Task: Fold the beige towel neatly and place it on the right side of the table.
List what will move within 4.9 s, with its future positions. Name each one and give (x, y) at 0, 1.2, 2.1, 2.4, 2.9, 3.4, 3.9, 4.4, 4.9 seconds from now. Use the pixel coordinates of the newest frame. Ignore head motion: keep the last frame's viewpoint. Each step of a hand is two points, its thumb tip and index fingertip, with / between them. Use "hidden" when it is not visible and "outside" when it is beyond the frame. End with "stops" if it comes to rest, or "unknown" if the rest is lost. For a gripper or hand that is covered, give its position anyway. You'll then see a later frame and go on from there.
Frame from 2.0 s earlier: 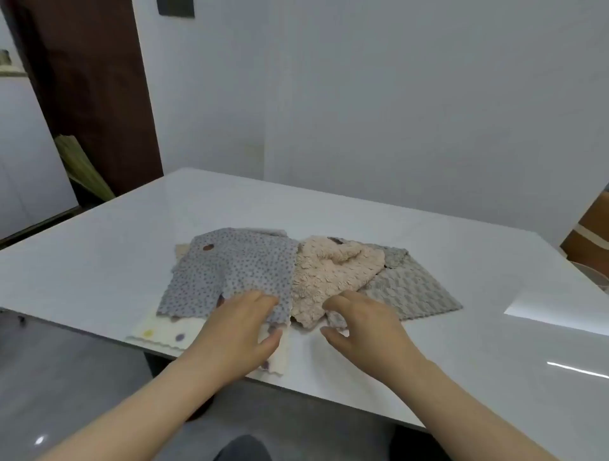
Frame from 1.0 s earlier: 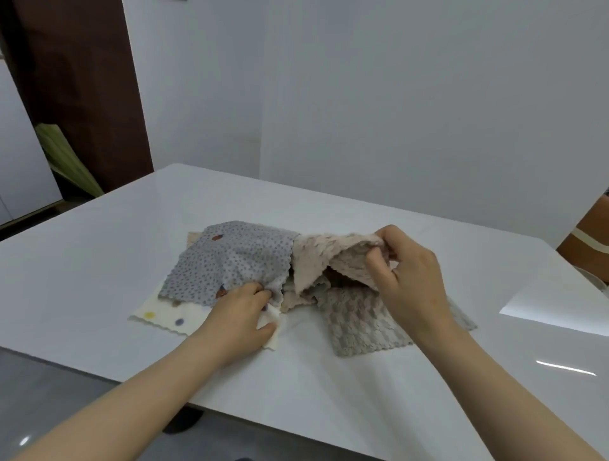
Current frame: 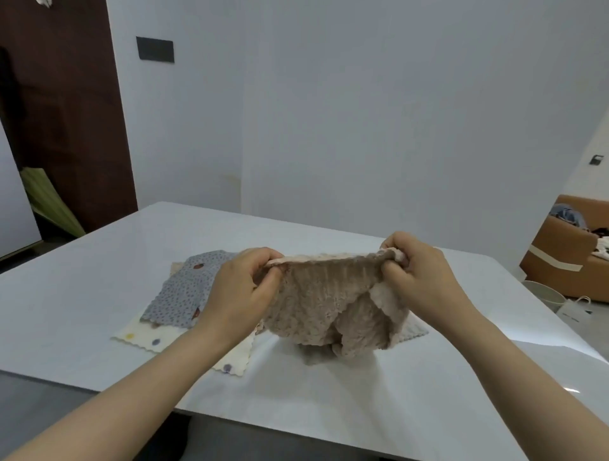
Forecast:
beige textured towel: (331, 299) (362, 271) (336, 406) (332, 391) (327, 382) (315, 385) (311, 387) (308, 378) (303, 364)
left hand: (280, 261)/(282, 278) (291, 205)/(277, 229) (264, 366)/(256, 368) (264, 349)/(258, 347) (264, 331)/(262, 336) (264, 345)/(260, 345) (270, 334)/(271, 341) (268, 317)/(265, 311) (260, 283)/(253, 275)
right hand: (391, 263)/(386, 266) (457, 237)/(440, 234) (419, 387)/(411, 381) (408, 365)/(404, 361) (388, 346)/(389, 333) (294, 348)/(316, 351) (312, 355)/(312, 360) (312, 337)/(341, 354) (332, 353)/(358, 363)

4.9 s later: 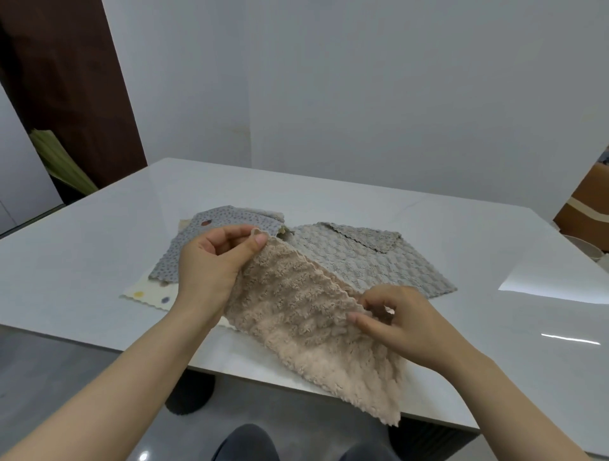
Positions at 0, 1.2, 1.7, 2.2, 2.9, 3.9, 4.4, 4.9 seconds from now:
beige textured towel: (316, 325) (339, 297) (335, 296) (331, 288) (323, 323) (316, 329) (295, 318) (333, 317)
left hand: (266, 237)/(257, 228) (248, 225)/(245, 225) (247, 228)/(245, 231) (285, 236)/(281, 240) (314, 260)/(311, 259) (320, 287)/(317, 265) (284, 269)/(286, 253) (290, 264)/(293, 266)
right hand: (349, 312)/(379, 323) (419, 286)/(421, 299) (418, 276)/(428, 292) (394, 282)/(382, 268) (334, 277)/(340, 291) (325, 268)/(330, 283) (348, 307)/(364, 308) (362, 279)/(376, 264)

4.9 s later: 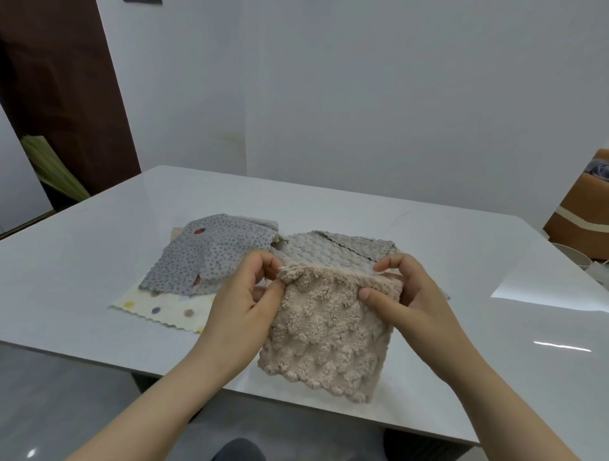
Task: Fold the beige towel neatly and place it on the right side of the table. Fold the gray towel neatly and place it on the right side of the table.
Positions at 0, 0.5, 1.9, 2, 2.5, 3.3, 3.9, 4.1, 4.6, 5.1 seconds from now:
beige textured towel: (327, 331) (345, 334) (544, 281) (546, 279) (558, 277) (558, 269) (561, 275) stops
gray textured towel: (347, 254) (347, 254) (347, 254) (347, 254) (347, 254) (347, 254) (347, 254) (347, 254) (347, 254) (358, 278)
left hand: (284, 275)/(287, 277) (301, 280)/(307, 278) (549, 293)/(519, 256) (548, 287)/(523, 256) (541, 281)/(525, 255) (555, 279)/(528, 258) (450, 297)/(450, 281) (413, 315)/(415, 297) (339, 327)/(339, 307) (327, 326)/(329, 322)
right hand: (356, 290)/(370, 275) (373, 306)/(358, 317) (562, 286)/(555, 267) (566, 284)/(560, 267) (576, 284)/(580, 271) (566, 280)/(570, 273) (488, 286)/(477, 276) (456, 295)/(445, 285) (387, 317)/(376, 304) (380, 323)/(366, 305)

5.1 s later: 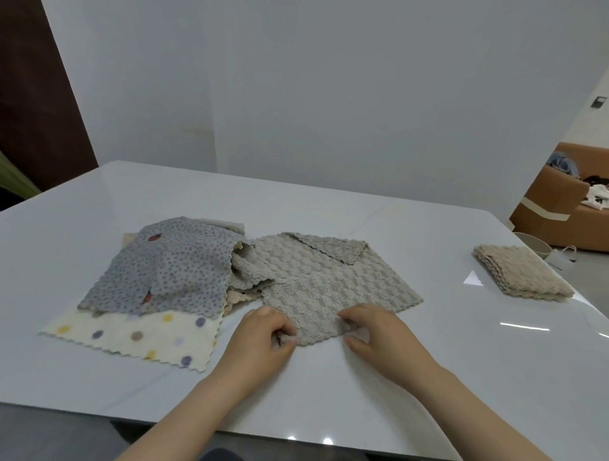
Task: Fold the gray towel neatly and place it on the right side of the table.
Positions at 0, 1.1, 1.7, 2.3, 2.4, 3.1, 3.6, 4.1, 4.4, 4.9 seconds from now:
gray textured towel: (328, 283) (347, 260) (356, 257) (325, 318) (325, 319) (322, 338) (322, 334) (327, 349) (333, 360) (336, 369)
left hand: (294, 341)/(296, 336) (310, 223)/(302, 232) (287, 126)/(271, 179) (273, 220)/(274, 241) (275, 224)/(279, 236) (270, 254)/(280, 258) (278, 235)/(287, 233) (301, 275)/(313, 275) (305, 300)/(310, 299) (298, 318)/(308, 318)
right hand: (350, 334)/(336, 315) (394, 218)/(401, 231) (432, 154)/(458, 185) (403, 245)/(396, 234) (398, 246)/(392, 235) (377, 290)/(360, 274) (374, 251)/(378, 262) (354, 268)/(361, 280) (335, 301)/(346, 313) (314, 313)/(322, 328)

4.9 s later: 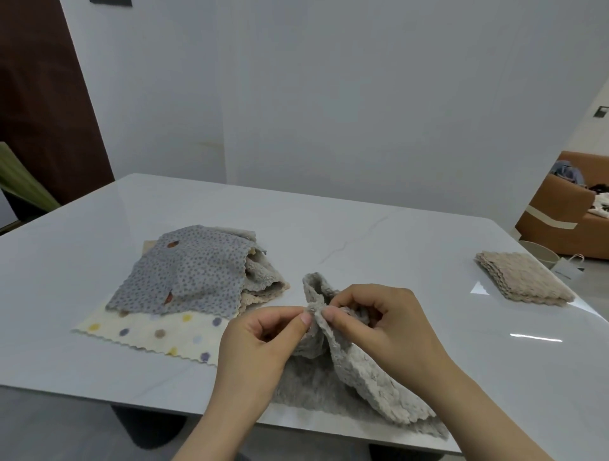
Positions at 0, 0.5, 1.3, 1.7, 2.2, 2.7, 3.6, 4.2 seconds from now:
gray textured towel: (344, 366) (341, 367) (341, 368) (311, 346) (303, 325) (308, 292) (324, 333) (348, 319)
left hand: (310, 314)/(320, 313) (314, 317)/(326, 314) (313, 312)/(325, 314) (273, 270)/(279, 287) (254, 209)/(264, 225) (252, 176)/(264, 196) (355, 233)/(340, 224) (340, 281)/(328, 290)
right hand: (325, 309)/(332, 322) (323, 310)/(329, 319) (322, 308)/(328, 318) (348, 300)/(360, 310) (370, 243)/(381, 256) (394, 204)/(389, 203) (360, 229)/(367, 231) (370, 209)/(369, 221)

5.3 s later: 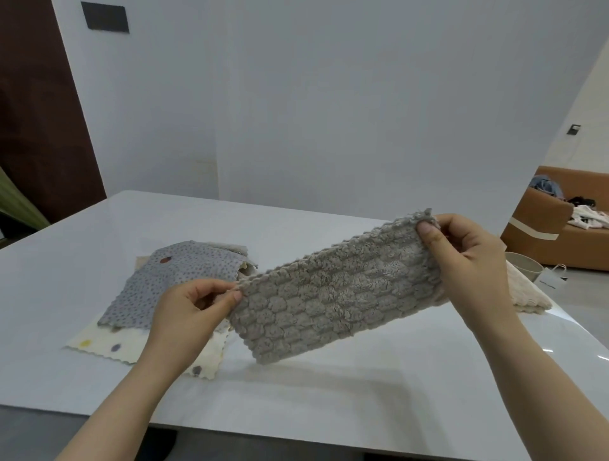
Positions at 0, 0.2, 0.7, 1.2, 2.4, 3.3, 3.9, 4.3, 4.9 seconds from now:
gray textured towel: (338, 288) (335, 299) (326, 336) (326, 343) (306, 365) (292, 367) (280, 353) (300, 352) (371, 353)
left hand: (239, 293)/(240, 291) (235, 282)/(231, 274) (235, 277)/(236, 289) (255, 305)/(252, 300) (284, 318)/(282, 316) (287, 329)/(282, 305) (255, 301)/(261, 291) (254, 292)/(259, 299) (341, 319)/(333, 315)
right hand: (422, 223)/(417, 236) (426, 238)/(421, 253) (414, 277)/(411, 289) (394, 300)/(397, 312) (315, 325)/(311, 315) (296, 316)/(301, 310) (328, 339)/(338, 336) (339, 306)/(335, 297) (394, 324)/(389, 328)

